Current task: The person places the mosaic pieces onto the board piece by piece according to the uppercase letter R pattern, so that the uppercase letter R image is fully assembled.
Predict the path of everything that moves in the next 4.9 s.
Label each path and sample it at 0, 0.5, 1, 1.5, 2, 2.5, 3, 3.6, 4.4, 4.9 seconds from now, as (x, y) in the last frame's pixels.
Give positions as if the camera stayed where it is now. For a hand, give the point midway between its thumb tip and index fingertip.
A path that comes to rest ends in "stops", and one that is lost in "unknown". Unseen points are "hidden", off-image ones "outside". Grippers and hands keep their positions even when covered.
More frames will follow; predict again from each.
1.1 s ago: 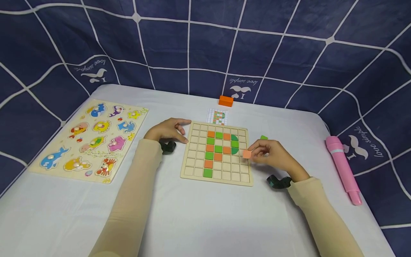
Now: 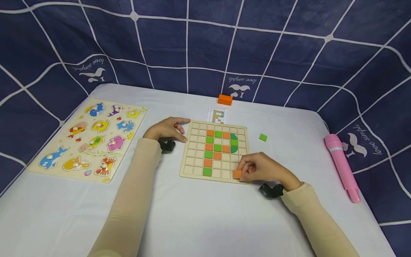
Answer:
right hand: (239, 178) (237, 179) (237, 179) (244, 167) (258, 149) (269, 135) (268, 136) (266, 139) stops

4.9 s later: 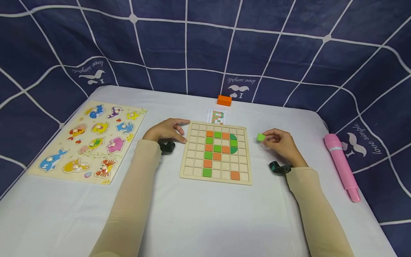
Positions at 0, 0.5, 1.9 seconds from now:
green square mosaic tile: (261, 138) (253, 140) (229, 164)
right hand: (263, 139) (255, 142) (229, 166)

